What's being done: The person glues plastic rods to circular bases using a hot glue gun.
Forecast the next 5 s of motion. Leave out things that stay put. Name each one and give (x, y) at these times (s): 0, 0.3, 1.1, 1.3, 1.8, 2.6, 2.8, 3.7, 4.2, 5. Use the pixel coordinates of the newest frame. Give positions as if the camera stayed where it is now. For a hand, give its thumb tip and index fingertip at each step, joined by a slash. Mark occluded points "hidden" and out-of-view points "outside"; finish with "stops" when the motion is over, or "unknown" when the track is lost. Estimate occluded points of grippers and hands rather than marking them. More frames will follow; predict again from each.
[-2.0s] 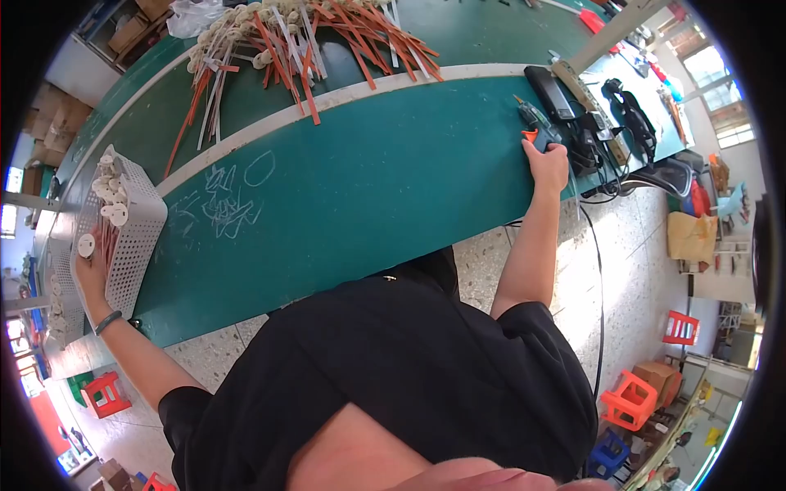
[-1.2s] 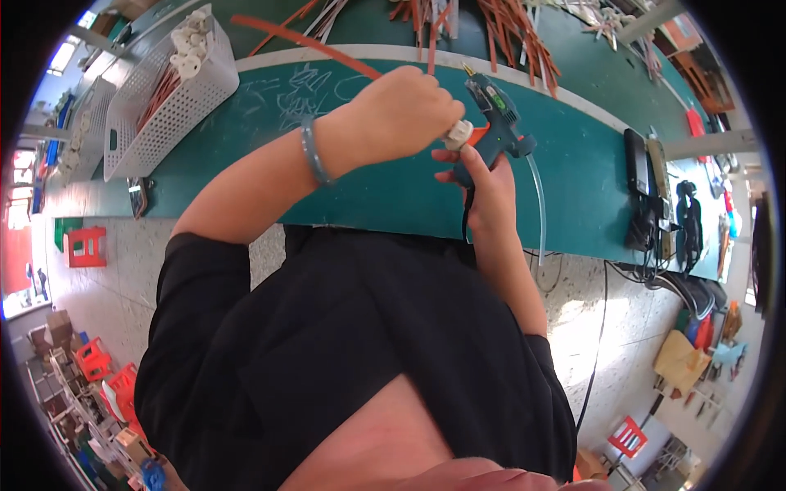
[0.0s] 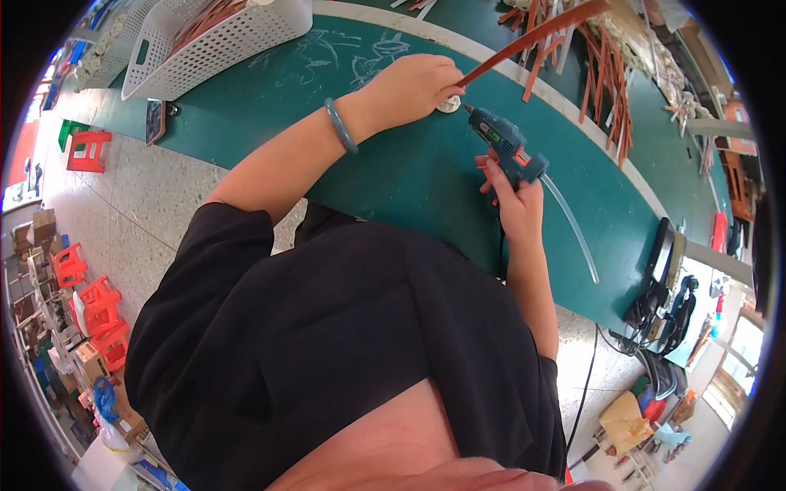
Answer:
orange-and-silver rod with round white base: (506, 53) (484, 45) (483, 45) (483, 43) (484, 42) (459, 38) (460, 38) (479, 46) stops
right hand: (489, 167)/(487, 156) (479, 161)/(479, 151) (478, 155)/(478, 157) (479, 155)/(479, 160) (480, 155)/(479, 158) (482, 163)/(481, 152) (479, 161)/(479, 149) (482, 151)/(478, 146) stops

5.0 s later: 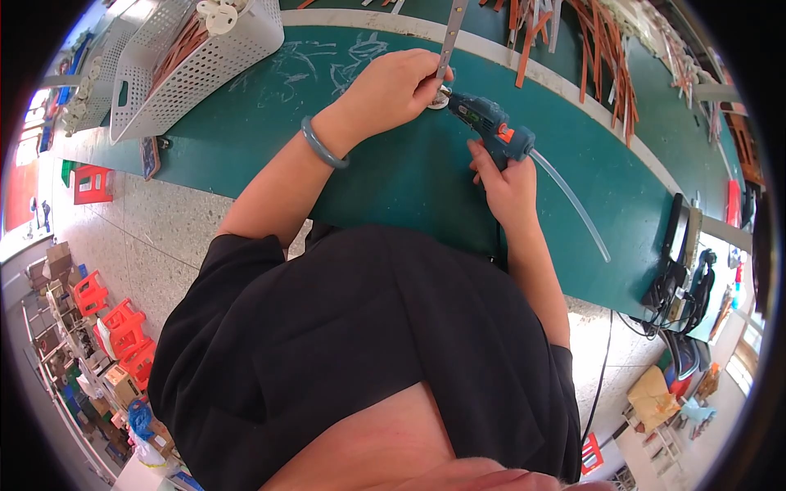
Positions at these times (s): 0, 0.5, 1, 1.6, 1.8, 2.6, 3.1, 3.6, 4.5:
teal hot glue gun: (490, 125) (491, 129) (486, 134) (505, 132) (545, 131) (516, 129) (513, 125) (516, 131) (513, 133)
orange-and-silver rod with round white base: (450, 43) (449, 43) (448, 41) (438, 34) (377, 4) outside stops
left hand: (436, 80)/(445, 76) (436, 80)/(445, 76) (437, 81)/(445, 77) (431, 78)/(437, 76) (386, 37)/(393, 30) (350, 25)/(349, 19) (103, 96)/(106, 103) (196, 27)/(194, 24) (344, 59)/(335, 60)
right hand: (472, 148)/(476, 149) (471, 149)/(478, 149) (469, 157)/(476, 152) (491, 150)/(484, 150) (555, 158)/(527, 149) (520, 149)/(499, 144) (522, 150)/(504, 143) (519, 155)/(500, 148) (514, 157)/(497, 149)

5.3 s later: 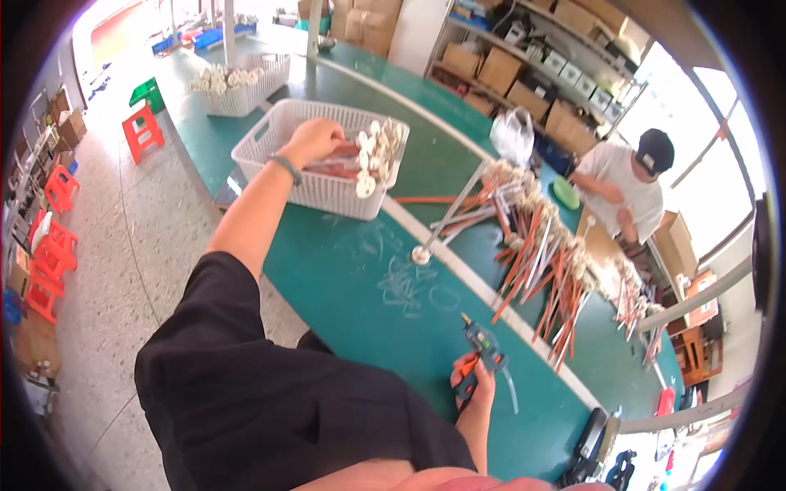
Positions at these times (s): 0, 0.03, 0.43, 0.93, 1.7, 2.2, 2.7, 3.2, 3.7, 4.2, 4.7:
teal hot glue gun: (483, 350) (484, 349) (484, 348) (486, 345) (482, 347) (482, 348) (485, 347) (469, 347) (456, 330) stops
orange-and-silver rod with round white base: (344, 140) (343, 138) (344, 109) (340, 95) (335, 78) (370, 129) (444, 252) (462, 258) (479, 274) (476, 265) (475, 263)
left hand: (340, 142)/(342, 139) (340, 141)/(341, 139) (335, 121)/(335, 118) (325, 37)/(332, 32) (342, 67)/(346, 80) outside (466, 229)/(462, 235) (441, 300)/(440, 295) stops
right hand: (482, 358)/(473, 351) (480, 360)/(471, 353) (478, 362)/(470, 356) (482, 360)/(473, 354) (478, 362)/(470, 356) (478, 360)/(469, 356) (479, 359)/(471, 353) (457, 357)/(455, 351) (440, 344)/(441, 339) stops

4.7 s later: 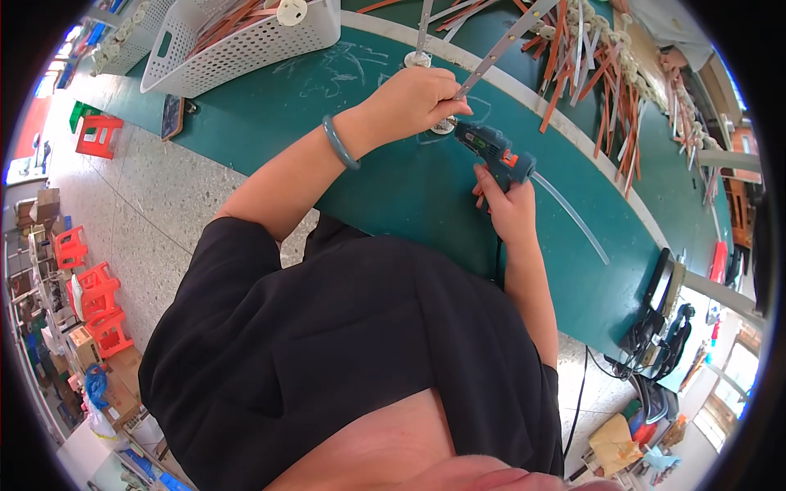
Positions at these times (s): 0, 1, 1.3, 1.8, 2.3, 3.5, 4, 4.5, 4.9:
teal hot glue gun: (494, 150) (495, 153) (494, 151) (498, 152) (492, 158) (521, 159) (518, 157) (517, 152) (518, 159)
orange-and-silver rod with round white base: (494, 55) (487, 57) (490, 56) (489, 55) (483, 56) outside outside outside outside
left hand: (464, 114)/(452, 107) (458, 110)/(468, 108) (458, 109)/(468, 108) (457, 109)/(468, 107) (456, 107)/(466, 106) (380, 32)/(388, 21) (390, 32)/(391, 24) (422, 123)/(426, 97) (138, 77)/(137, 93)
right hand: (478, 170)/(478, 172) (480, 173)/(478, 171) (480, 173)/(480, 171) (481, 171)/(481, 173) (475, 179)/(479, 180) (516, 179)/(503, 171) stops

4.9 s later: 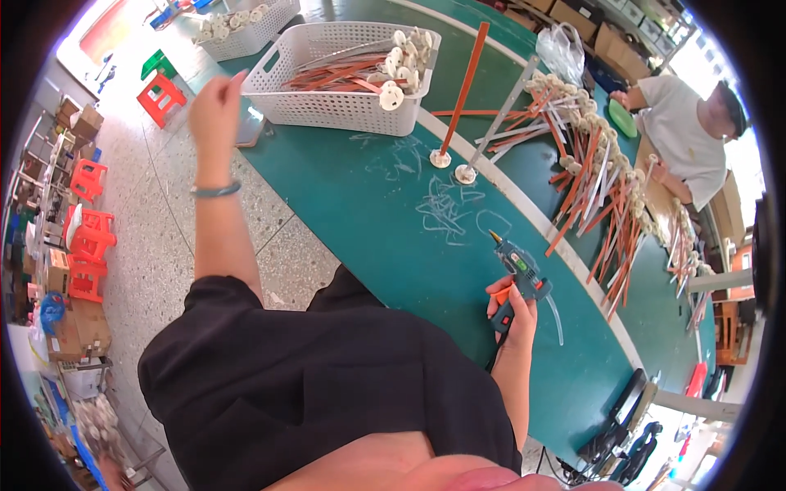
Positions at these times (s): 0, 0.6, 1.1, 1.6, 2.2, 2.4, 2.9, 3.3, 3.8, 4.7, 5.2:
teal hot glue gun: (521, 271) (519, 268) (532, 271) (524, 280) (503, 260) (501, 260) (494, 262) (500, 260) (503, 260) (504, 260) (510, 264)
orange-and-silver rod with round white base: hidden (317, 46) (392, 142) (482, 168) (519, 182) (518, 185) (521, 176) (529, 168) (523, 176) (524, 177) (511, 175)
left hand: (253, 78)/(243, 91) (320, 28)/(329, 25) (419, 170)/(416, 157) (476, 215)/(478, 210) (484, 221)/(483, 215) stops
right hand: (515, 285)/(505, 279) (511, 286)/(502, 279) (524, 286)/(513, 281) (510, 293)/(506, 286) (486, 275)/(487, 270) (484, 274)/(486, 269) (482, 275)/(487, 275) (483, 275)/(488, 275) (484, 274)/(486, 278) (486, 273)/(487, 277) (492, 277)/(492, 273)

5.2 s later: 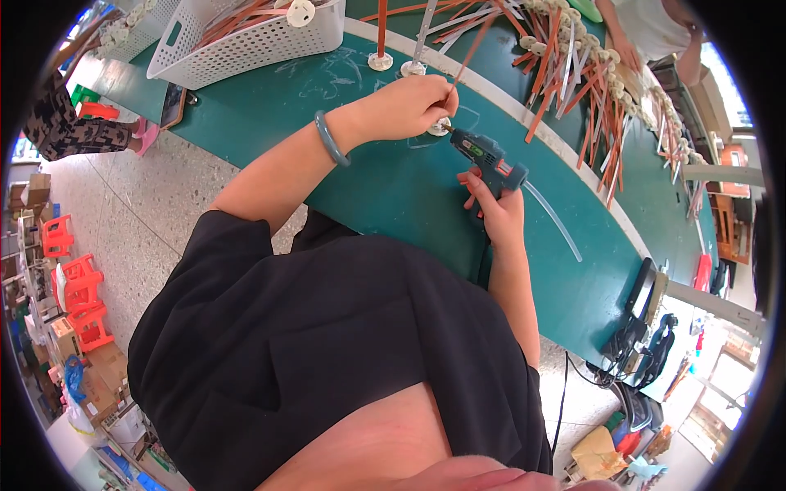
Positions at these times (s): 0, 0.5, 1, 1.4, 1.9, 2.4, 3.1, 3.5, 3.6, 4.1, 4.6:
orange-and-silver rod with round white base: (467, 61) (478, 64) (476, 66) (473, 67) (474, 68) (474, 68) (453, 52) (377, 31) (375, 33) (367, 29) (367, 29)
left hand: (443, 114)/(448, 113) (444, 114)/(449, 114) (445, 114)/(450, 114) (443, 114)/(450, 114) (441, 116)/(451, 114) (441, 115)/(451, 114) (432, 104)/(440, 102) (373, 66)/(383, 60) (374, 68)/(383, 60) (383, 120)/(374, 106) (359, 57)/(360, 26)
right hand: (471, 178)/(470, 172) (467, 179)/(468, 176) (463, 177)/(466, 181) (465, 176)/(469, 180) (465, 176)/(467, 178) (465, 179)/(466, 179) (481, 182)/(477, 181) (490, 182)/(479, 178) stops

